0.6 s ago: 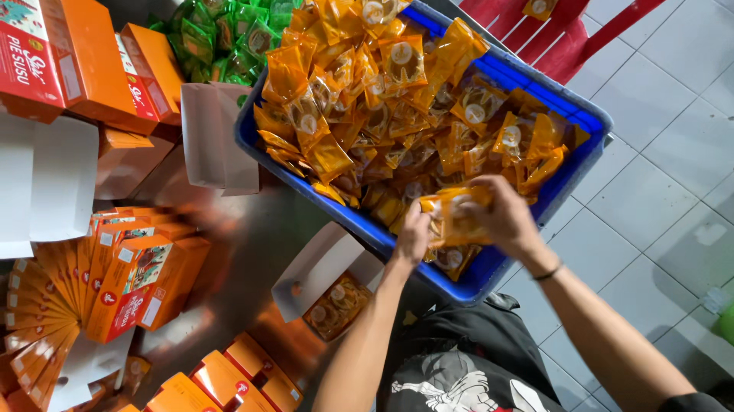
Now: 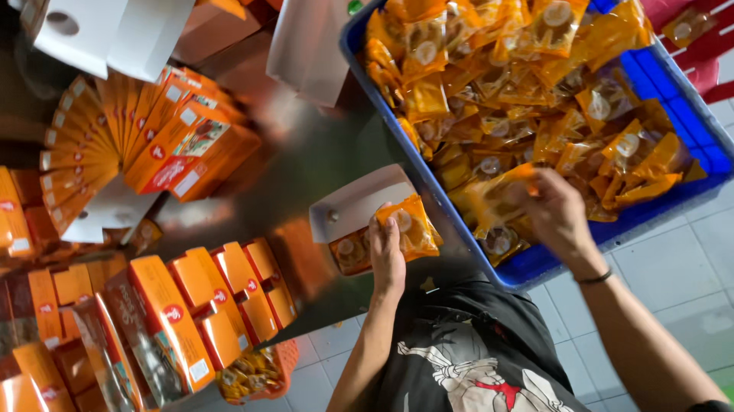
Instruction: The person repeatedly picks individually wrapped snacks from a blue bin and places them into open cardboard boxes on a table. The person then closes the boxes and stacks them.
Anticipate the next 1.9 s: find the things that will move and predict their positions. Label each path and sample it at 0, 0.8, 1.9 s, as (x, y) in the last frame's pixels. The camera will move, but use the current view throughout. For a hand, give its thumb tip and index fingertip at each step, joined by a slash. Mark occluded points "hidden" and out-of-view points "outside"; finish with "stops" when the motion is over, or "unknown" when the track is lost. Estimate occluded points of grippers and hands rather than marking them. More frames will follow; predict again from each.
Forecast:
stack of orange wrapped snacks: (411, 227) (402, 246) (398, 240)
orange wrapped snack: (498, 197) (406, 239) (398, 237)
left hand: (391, 223)/(388, 210) (375, 253)/(377, 234) (297, 240)/(297, 237)
right hand: (513, 196)/(513, 190) (395, 259)/(418, 243) (430, 191)/(405, 206)

